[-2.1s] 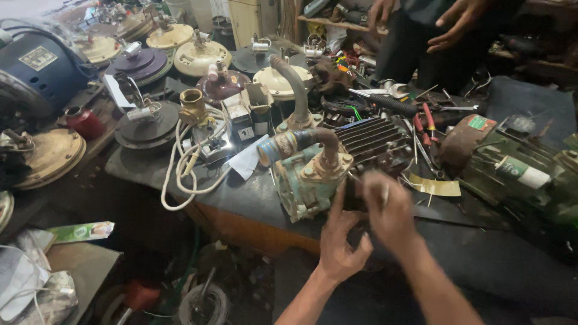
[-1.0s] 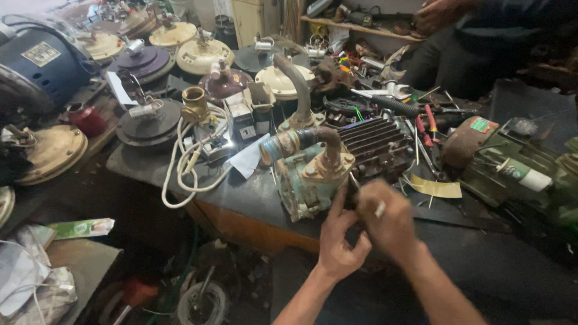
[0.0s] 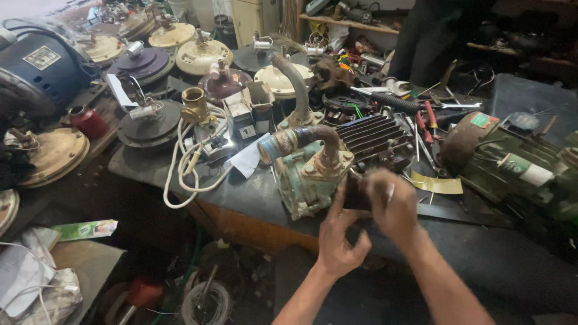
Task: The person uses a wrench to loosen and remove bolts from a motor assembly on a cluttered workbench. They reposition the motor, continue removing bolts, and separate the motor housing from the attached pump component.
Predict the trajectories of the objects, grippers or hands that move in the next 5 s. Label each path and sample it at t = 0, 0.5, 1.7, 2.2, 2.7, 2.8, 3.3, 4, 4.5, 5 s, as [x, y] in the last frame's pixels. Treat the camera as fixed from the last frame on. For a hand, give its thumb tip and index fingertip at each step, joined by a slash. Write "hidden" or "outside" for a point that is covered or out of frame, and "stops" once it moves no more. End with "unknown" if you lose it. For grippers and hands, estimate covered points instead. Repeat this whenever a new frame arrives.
small steel wrench: [370, 182] [376, 171] [373, 183] [377, 169] [365, 150] [370, 159] [375, 170] [368, 187] [373, 162] [371, 182]
left hand: [364, 232]/[365, 214] [323, 231]/[326, 205] [332, 187]/[299, 154] stops
right hand: [367, 181]/[366, 180] [382, 161]/[372, 165] [369, 182]/[364, 183] [393, 163]/[378, 169] [366, 140]/[361, 150] [369, 157]/[364, 166] [385, 167]/[374, 172] [363, 186]/[363, 195] [382, 152]/[373, 154] [367, 180]/[366, 180]

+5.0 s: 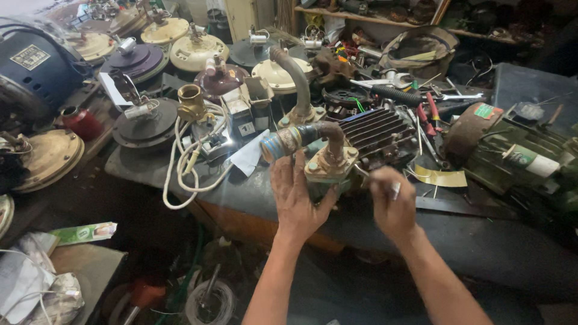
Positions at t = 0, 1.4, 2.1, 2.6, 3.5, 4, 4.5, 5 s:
small steel wrench: [373, 179] [375, 204] [367, 142] [359, 191] [362, 189] [371, 165] [377, 184] [364, 192]
right hand: [368, 177]/[367, 177] [377, 210]/[372, 207] [361, 136]/[364, 136] [351, 202]/[355, 195] [355, 205]/[357, 198] [368, 166]/[364, 168] [381, 187]/[368, 184] [357, 191]/[355, 190]

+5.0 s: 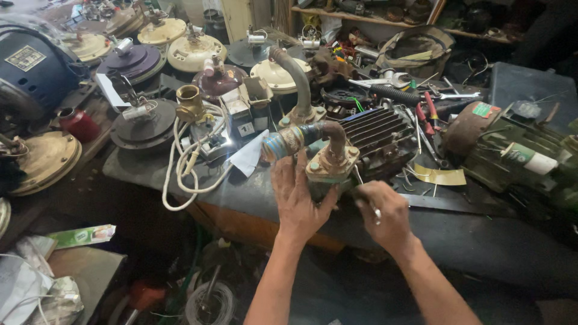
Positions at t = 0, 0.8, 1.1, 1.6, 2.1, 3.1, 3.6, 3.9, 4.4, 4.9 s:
small steel wrench: [365, 191] [362, 190] [379, 181] [360, 185] [373, 165] [366, 188] [374, 174] [367, 186] [373, 173] [368, 186]
right hand: [357, 190]/[356, 189] [357, 193]/[356, 188] [386, 188]/[374, 185] [361, 199]/[360, 192] [378, 165]/[371, 167] [362, 191]/[360, 188] [381, 173]/[374, 172] [363, 191]/[362, 188] [376, 170]/[370, 170] [367, 193]/[365, 189]

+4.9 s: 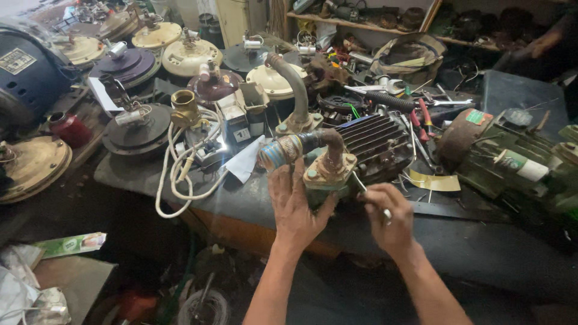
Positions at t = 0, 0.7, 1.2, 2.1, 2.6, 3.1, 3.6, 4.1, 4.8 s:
small steel wrench: [367, 191] [373, 174] [366, 193] [372, 180] [374, 198] [373, 172] [381, 201] [373, 174] [376, 178]
right hand: [365, 199]/[364, 194] [374, 171]/[371, 171] [369, 207]/[365, 201] [372, 178]/[371, 179] [377, 210]/[373, 204] [371, 171]/[370, 175] [384, 212]/[380, 208] [371, 177]/[373, 176] [385, 178]/[378, 183]

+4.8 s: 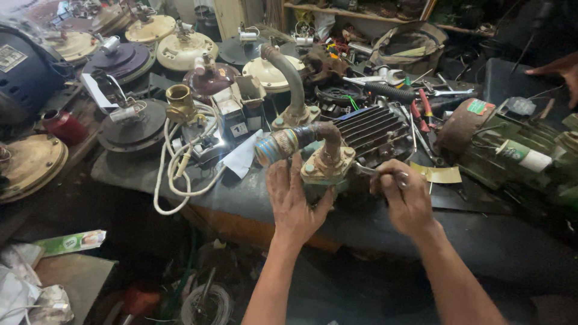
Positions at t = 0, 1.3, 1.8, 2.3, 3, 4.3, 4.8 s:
small steel wrench: [374, 173] [372, 165] [372, 177] [385, 177] [367, 151] [374, 150] [367, 139]
right hand: [383, 173]/[375, 178] [370, 160]/[368, 164] [369, 176]/[367, 182] [396, 180]/[383, 182] [362, 147]/[363, 160] [371, 147]/[367, 160] [364, 138]/[365, 135]

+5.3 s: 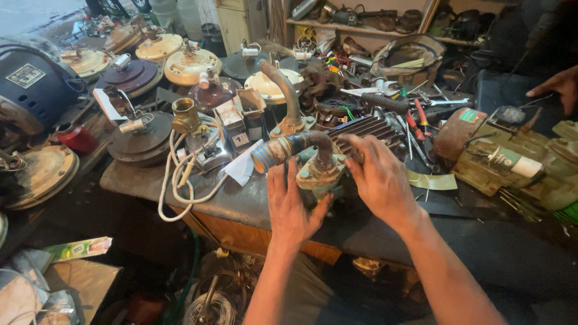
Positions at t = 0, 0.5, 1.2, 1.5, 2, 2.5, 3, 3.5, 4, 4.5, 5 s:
small steel wrench: [350, 153] [357, 163] [365, 187] [363, 186] [362, 188] [473, 199] [475, 202] [475, 202] [475, 202] [475, 202] hidden
left hand: [329, 195]/[292, 158] [327, 192]/[292, 160] [327, 193]/[290, 159] [323, 194]/[290, 159] [324, 192]/[287, 158] [332, 195]/[287, 153] [329, 149]/[322, 144] [304, 125]/[297, 128] [308, 134]/[300, 124] [306, 134]/[299, 130] [307, 136]/[299, 142]
right hand: [347, 161]/[348, 137] [364, 162]/[353, 157] [385, 209]/[374, 199] [378, 203]/[369, 201] [379, 210]/[372, 208] [476, 211]/[475, 201] [419, 212]/[420, 199] [423, 213]/[420, 200] [482, 211]/[481, 202] [456, 203]/[465, 193] [460, 198]/[463, 194]

